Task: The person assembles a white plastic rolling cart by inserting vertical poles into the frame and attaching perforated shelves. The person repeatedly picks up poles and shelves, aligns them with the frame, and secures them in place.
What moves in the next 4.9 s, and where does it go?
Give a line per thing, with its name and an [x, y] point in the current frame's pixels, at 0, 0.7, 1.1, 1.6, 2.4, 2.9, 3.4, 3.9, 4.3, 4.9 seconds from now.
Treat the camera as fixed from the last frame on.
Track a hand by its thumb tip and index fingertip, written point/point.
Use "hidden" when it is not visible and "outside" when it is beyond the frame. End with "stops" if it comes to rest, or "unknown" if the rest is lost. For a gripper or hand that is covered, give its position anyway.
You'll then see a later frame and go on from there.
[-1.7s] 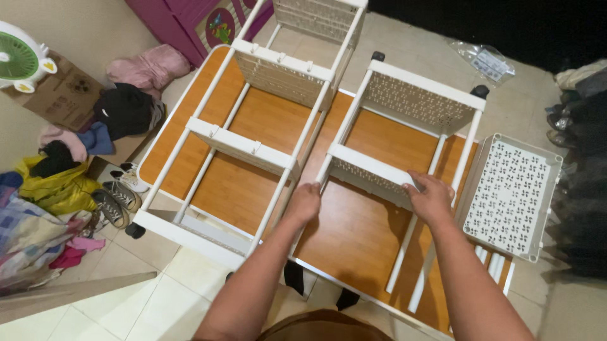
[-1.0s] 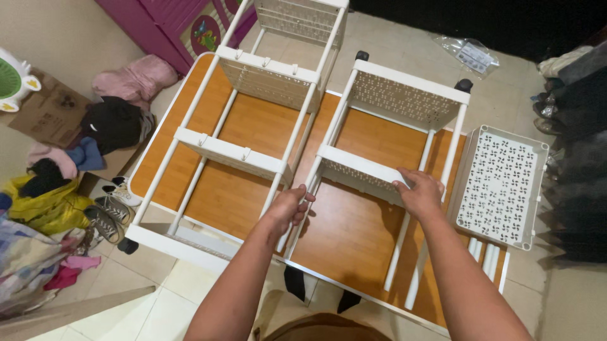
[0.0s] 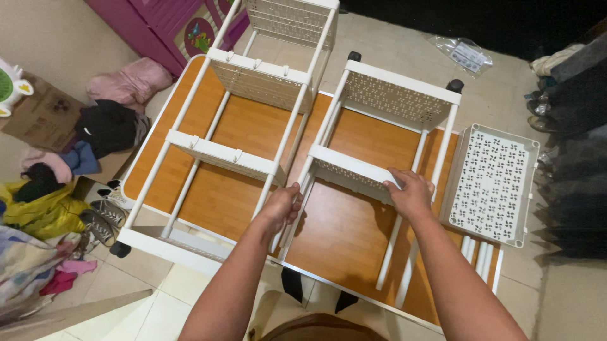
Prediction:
left hand: [299, 184]/[303, 203] [299, 188]/[296, 200] [301, 183]/[292, 189] [295, 184]/[298, 202] [298, 188]/[302, 200] [298, 185]/[304, 206] [300, 187]/[304, 197] [296, 185]/[303, 203] [300, 187]/[302, 201] [297, 182]/[305, 197]

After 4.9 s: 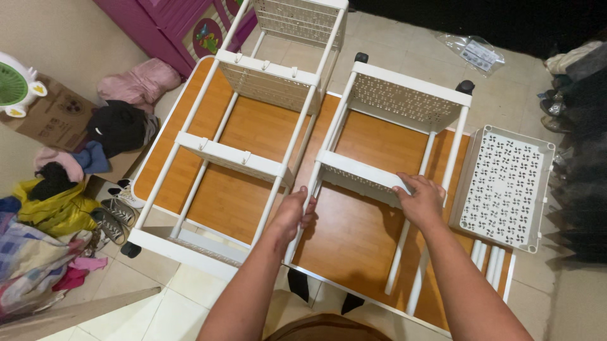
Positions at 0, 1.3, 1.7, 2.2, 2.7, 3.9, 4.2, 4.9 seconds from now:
small two-shelf white cart frame: [386, 142] [383, 144] [383, 142] [383, 143] [399, 141] stops
white plastic pole: [303, 211] [305, 217] [301, 221] [301, 221] [344, 217] [471, 293] [477, 296] [482, 296]
left hand: [306, 185]/[314, 200] [317, 199]/[310, 208] [312, 204]/[312, 211] [311, 206]/[312, 206] [346, 198]/[343, 185] [475, 282]/[463, 272] [476, 281]/[464, 267] [480, 279]/[471, 263]
right hand: [394, 189]/[399, 175] [392, 191]/[398, 176] [393, 189]/[398, 174] [391, 190]/[397, 174] [379, 238]/[383, 225] [461, 338]/[457, 336] [468, 337]/[463, 336] [469, 337]/[461, 337]

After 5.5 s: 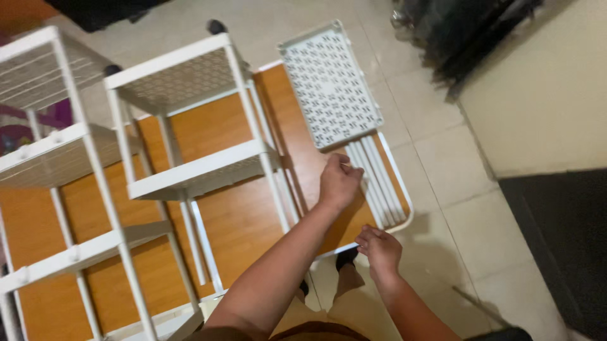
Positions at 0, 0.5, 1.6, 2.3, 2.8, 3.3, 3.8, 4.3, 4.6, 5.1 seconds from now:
small two-shelf white cart frame: [190, 128] [190, 128] [196, 116] [200, 124] [195, 117] [194, 119] stops
white plastic pole: [279, 203] [288, 202] [283, 205] [278, 220] [272, 215] stops
left hand: [359, 171]/[347, 164] [274, 195]/[255, 184] [280, 191]/[276, 195] [267, 207]/[281, 212] [267, 201]/[279, 211] [266, 202]/[274, 204] [273, 204]/[275, 213] [264, 202]/[278, 210] [266, 198]/[265, 211] [264, 198]/[268, 207]
right hand: [365, 230]/[363, 228] [296, 182]/[300, 177] [263, 142]/[256, 137] [266, 154]/[257, 146] [266, 153]/[258, 145] [254, 154]/[246, 143] stops

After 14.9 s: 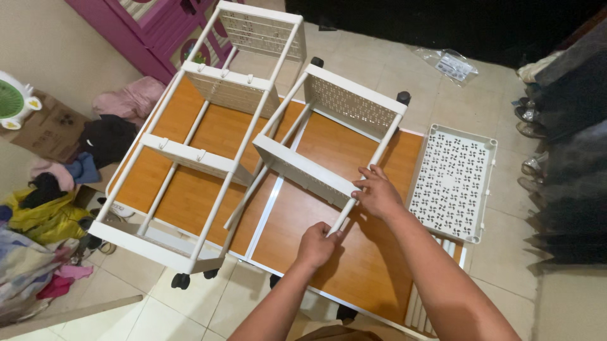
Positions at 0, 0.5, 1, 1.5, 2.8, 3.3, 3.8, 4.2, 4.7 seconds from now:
left hand: [339, 230]/[333, 237] [338, 231]/[331, 236] [339, 232]/[336, 238] [341, 233]/[338, 240] [341, 231]/[337, 241] [336, 224]/[341, 241] [334, 222]/[338, 243] [334, 234]/[331, 237] [335, 227]/[334, 224]

